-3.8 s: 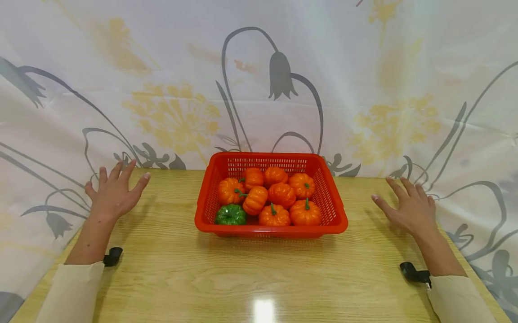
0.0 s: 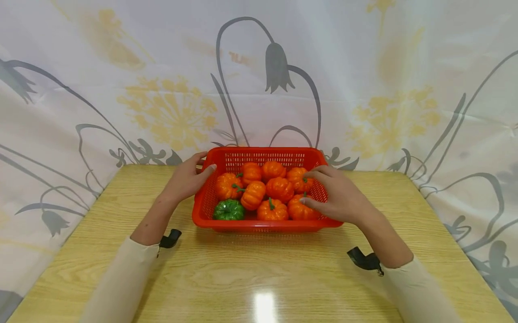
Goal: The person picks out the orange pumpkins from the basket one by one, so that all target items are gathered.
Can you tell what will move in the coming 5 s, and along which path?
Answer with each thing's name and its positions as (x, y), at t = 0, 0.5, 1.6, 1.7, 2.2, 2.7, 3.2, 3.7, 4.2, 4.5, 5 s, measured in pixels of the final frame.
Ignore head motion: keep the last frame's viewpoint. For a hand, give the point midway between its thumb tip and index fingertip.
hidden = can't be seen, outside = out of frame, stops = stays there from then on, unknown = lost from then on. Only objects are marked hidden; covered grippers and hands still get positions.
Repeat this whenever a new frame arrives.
small orange pumpkin: (303, 207) (303, 207) (301, 206) (302, 206) (307, 194) (323, 174) (339, 161) (347, 162) (346, 171) (345, 175) (345, 176)
right hand: (305, 189) (297, 201) (300, 206) (300, 204) (304, 194) (318, 173) (333, 158) (340, 161) (342, 170) stops

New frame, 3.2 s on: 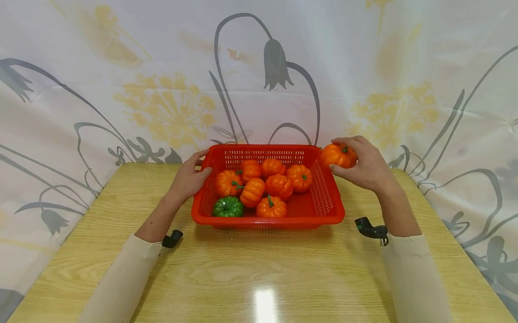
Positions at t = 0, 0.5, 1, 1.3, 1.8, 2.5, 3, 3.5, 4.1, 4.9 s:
small orange pumpkin: (338, 158) (346, 159) (346, 169) (345, 172) stops
right hand: (332, 155) (340, 158) (342, 167) (341, 170) (341, 170) (342, 167) (341, 157) (323, 160) (299, 176) (296, 182)

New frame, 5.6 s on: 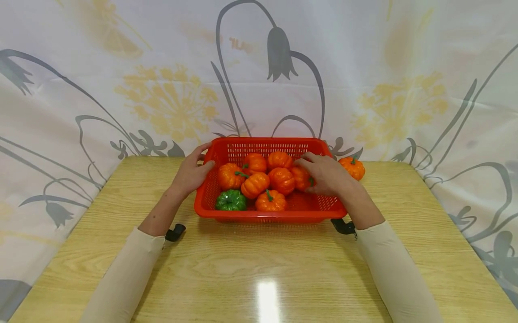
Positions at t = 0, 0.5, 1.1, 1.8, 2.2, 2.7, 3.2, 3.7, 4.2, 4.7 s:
small orange pumpkin: (301, 178) (302, 178) (304, 171) (323, 159) (331, 154) (347, 150) (367, 149) (378, 148) (383, 152) (382, 157)
right hand: (301, 177) (301, 177) (303, 170) (320, 157) (330, 151) (347, 145) (370, 141) (383, 140) (388, 144) (390, 151)

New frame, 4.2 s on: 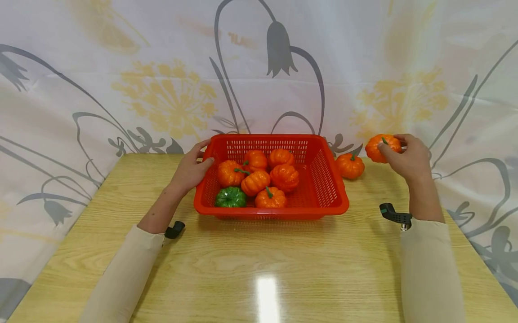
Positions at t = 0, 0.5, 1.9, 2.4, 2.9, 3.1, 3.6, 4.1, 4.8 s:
small orange pumpkin: (383, 149) (382, 154) (376, 167) stops
right hand: (388, 141) (390, 148) (384, 158) (386, 148) (374, 139) (372, 135) (359, 135) (327, 145) (292, 162)

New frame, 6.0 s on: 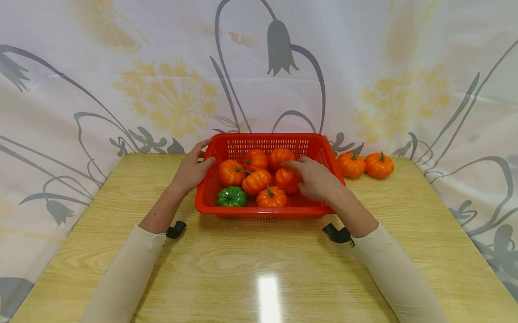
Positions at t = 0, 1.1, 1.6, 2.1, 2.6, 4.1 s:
small orange pumpkin: (288, 179) (296, 183) (297, 185) (298, 186) (300, 182) (356, 162)
right hand: (293, 174) (297, 178) (296, 184) (297, 186) (301, 180) (360, 162)

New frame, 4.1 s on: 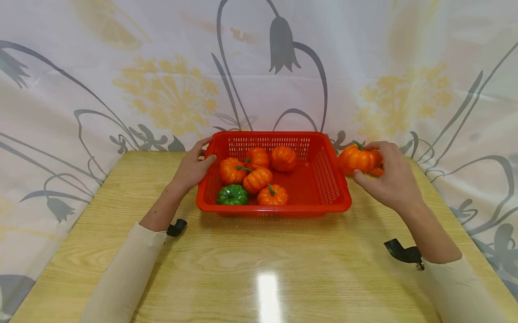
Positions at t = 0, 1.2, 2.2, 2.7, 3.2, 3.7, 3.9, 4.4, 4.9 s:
small orange pumpkin: (358, 161) (398, 152) (412, 157) (412, 161) (409, 165) (407, 165) (407, 165) stops
right hand: (361, 161) (402, 151) (414, 156) (415, 160) (412, 164) (412, 166) (412, 165) (413, 157) (392, 147)

